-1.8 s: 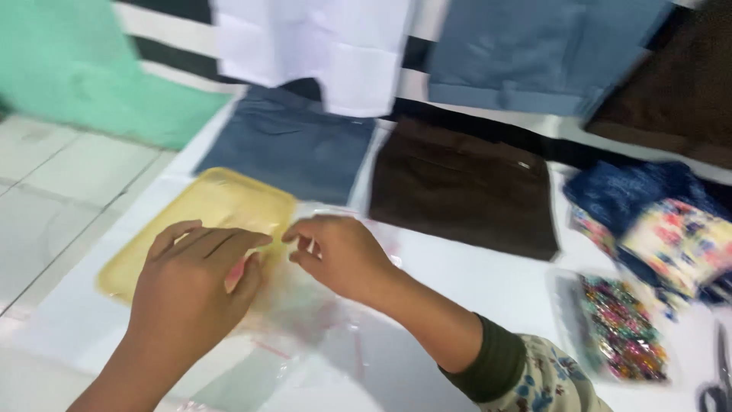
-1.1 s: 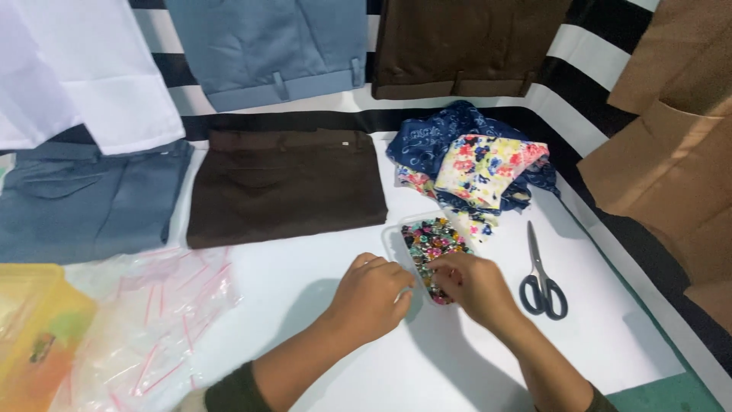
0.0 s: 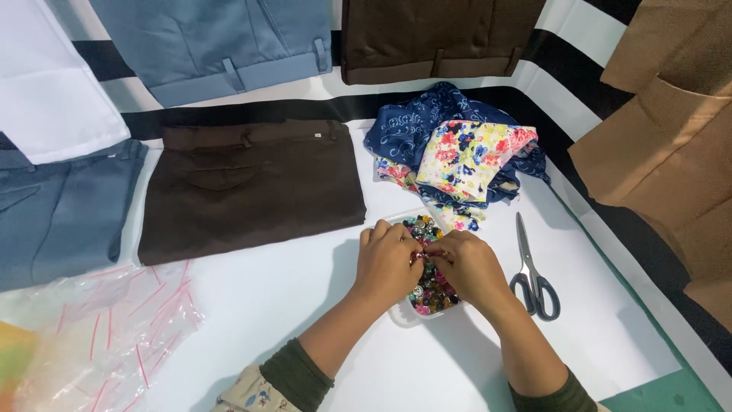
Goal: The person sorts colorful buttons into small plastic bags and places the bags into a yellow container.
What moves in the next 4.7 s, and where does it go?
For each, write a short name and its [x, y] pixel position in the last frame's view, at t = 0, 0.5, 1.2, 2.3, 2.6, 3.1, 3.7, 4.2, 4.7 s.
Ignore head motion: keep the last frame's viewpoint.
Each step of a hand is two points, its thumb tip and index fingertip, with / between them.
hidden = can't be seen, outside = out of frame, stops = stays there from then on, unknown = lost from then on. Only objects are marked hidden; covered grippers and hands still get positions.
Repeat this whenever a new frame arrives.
pink button: [414, 256] [340, 271] [303, 288] [297, 295] stops
pink button: hidden [348, 281] [316, 289] [309, 295] stops
pink button: hidden hidden hidden hidden hidden [348, 245] [298, 289] stops
left hand: [417, 259]/[417, 253] [339, 281]/[340, 269] [301, 296]/[302, 284] [397, 240]/[399, 235] [398, 240]/[404, 234] [350, 252]/[358, 235] [301, 310]/[298, 287] [301, 305]/[299, 285] [303, 298]/[306, 285]
right hand: [436, 262]/[428, 248] [356, 283]/[347, 276] [315, 290]/[308, 285] [414, 260]/[411, 252] [414, 261]/[412, 253] [418, 251]/[413, 240] [330, 306]/[319, 300] [312, 299]/[307, 294] [345, 285]/[335, 275]

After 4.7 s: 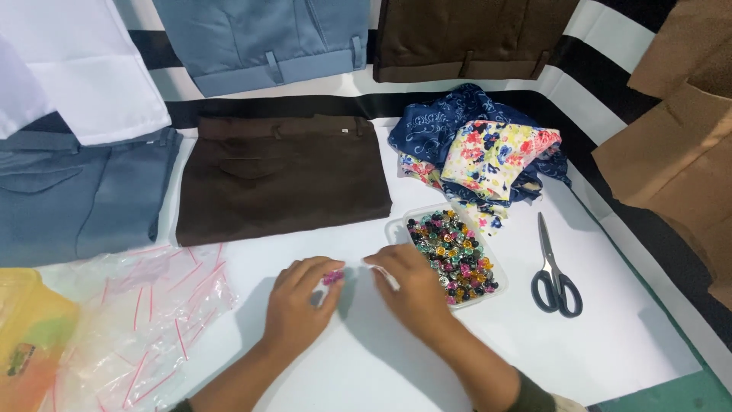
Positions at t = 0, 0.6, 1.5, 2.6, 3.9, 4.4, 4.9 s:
pink button: hidden hidden [447, 263] [325, 286] stops
left hand: [337, 279]/[341, 266] [445, 272]/[444, 264] [447, 267]/[445, 259] [323, 293]/[324, 282] [429, 281]/[432, 268] [434, 266]/[432, 261] [436, 264]/[435, 260]
right hand: [376, 269]/[367, 259] [465, 277]/[465, 260] [469, 267]/[465, 253] [337, 292]/[331, 289] [454, 270]/[450, 258] [453, 272]/[449, 260] [450, 274]/[449, 262]

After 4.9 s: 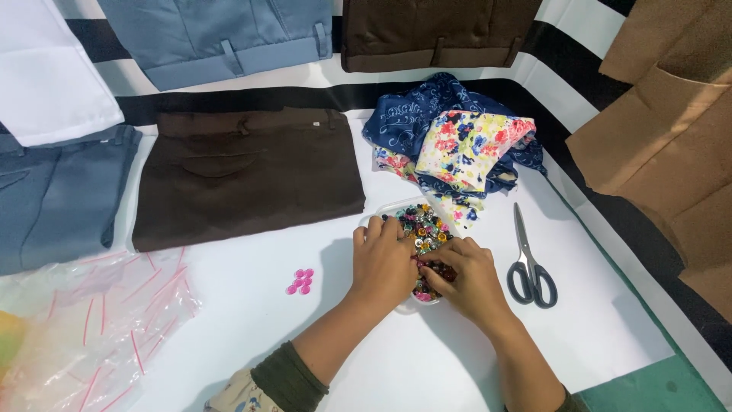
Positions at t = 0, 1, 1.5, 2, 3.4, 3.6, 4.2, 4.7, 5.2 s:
small clear zip bag: hidden hidden hidden hidden hidden [116, 274] [217, 258] [222, 277] [222, 293]
pink button: hidden [291, 281] [289, 297] [287, 295] stops
pink button: hidden [382, 293] [310, 301] [301, 297] [293, 299] stops
left hand: [409, 260]/[408, 256] [293, 282]/[286, 281] [290, 301]/[288, 298] [288, 297]/[284, 292] [133, 293]/[138, 283] [116, 276]/[123, 273] [179, 272]/[197, 271] [236, 280]/[239, 267] [241, 282]/[212, 301]
right hand: [423, 270]/[423, 258] [381, 291]/[387, 288] [310, 303]/[315, 299] [304, 299]/[308, 292] [192, 323]/[188, 310] [199, 323]/[194, 310] [240, 241]/[241, 238] [235, 258]/[231, 261] [230, 278]/[225, 275]

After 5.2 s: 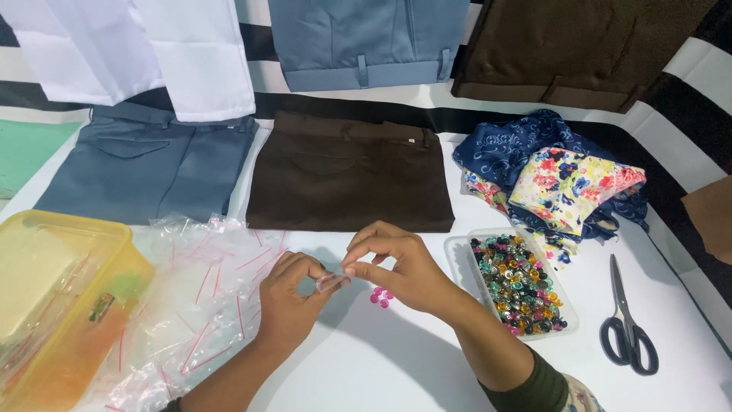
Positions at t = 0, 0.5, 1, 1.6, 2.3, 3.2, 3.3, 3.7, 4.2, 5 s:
small clear zip bag: [332, 283] [328, 289] [339, 288] [344, 290] [344, 288] [338, 280] stops
pink button: [386, 279] [386, 279] [386, 279] [386, 279] [386, 279] [381, 276] [381, 276] [372, 267] hidden hidden
left hand: [343, 276]/[319, 288] [326, 276]/[319, 289] [332, 284]/[328, 282] [359, 306]/[341, 295] [358, 301]/[335, 281] [355, 296]/[329, 271] stops
right hand: [346, 270]/[343, 267] [340, 280]/[337, 279] [342, 284]/[337, 279] [348, 283]/[346, 290] [352, 291]/[339, 278] [384, 270]/[377, 276] [383, 272]/[377, 277] [376, 275]/[368, 270] [350, 272]/[343, 261] [374, 291]/[371, 294]

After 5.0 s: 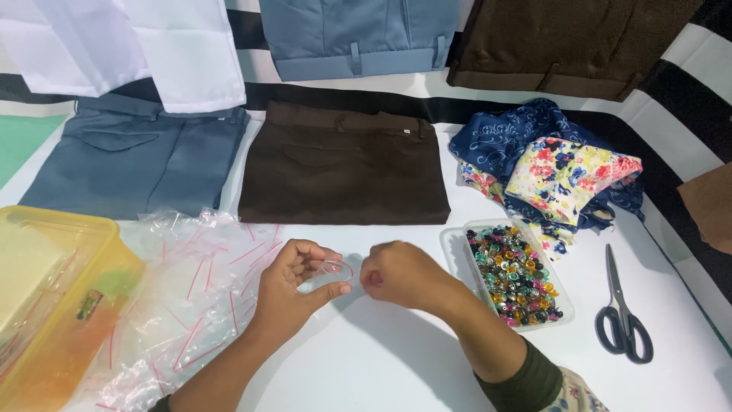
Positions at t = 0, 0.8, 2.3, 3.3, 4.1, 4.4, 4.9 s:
pink button: hidden hidden hidden hidden [389, 273] [388, 263] [355, 265]
pink button: [373, 283] [373, 283] [356, 258] hidden hidden hidden hidden
pink button: [375, 290] [375, 290] [375, 290] [361, 253] hidden hidden hidden
right hand: [372, 286]/[369, 289] [369, 268]/[370, 272] [356, 255]/[351, 255] [364, 256]/[355, 251] [396, 275]/[384, 275] [398, 265]/[386, 268] [355, 267]/[351, 255]

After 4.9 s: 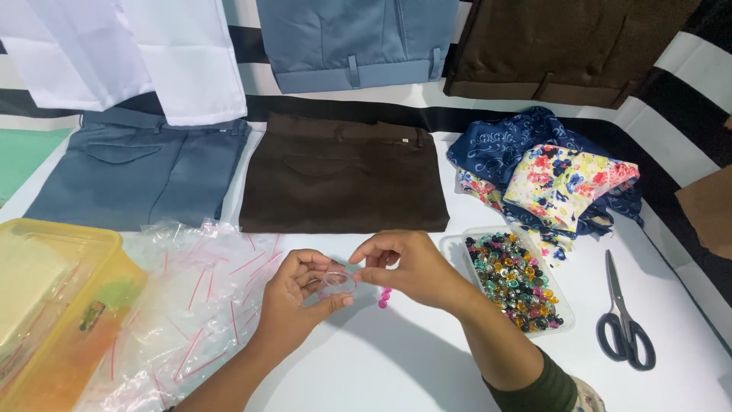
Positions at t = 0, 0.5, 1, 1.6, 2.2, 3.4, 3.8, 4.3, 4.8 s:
pink button: [387, 290] [387, 290] [378, 272] hidden hidden hidden hidden hidden hidden
pink button: [384, 296] [384, 296] [384, 296] [384, 296] [374, 272] hidden hidden hidden hidden
pink button: [382, 303] [382, 303] [382, 303] [382, 303] [382, 303] [382, 303] [371, 281] [350, 279] hidden
left hand: [353, 301]/[327, 268] [354, 300]/[330, 271] [353, 300]/[329, 271] [352, 297]/[326, 268] [344, 289]/[321, 257] [346, 288]/[346, 276] [340, 281]/[349, 271] [340, 296]/[339, 294] [347, 292]/[338, 298]
right hand: [354, 275]/[351, 264] [399, 289]/[382, 289] [379, 275]/[375, 274] [392, 294]/[379, 293] [373, 278]/[372, 276] [382, 324]/[378, 304] [375, 290]/[369, 287] [349, 277]/[350, 272] [355, 282]/[343, 285]

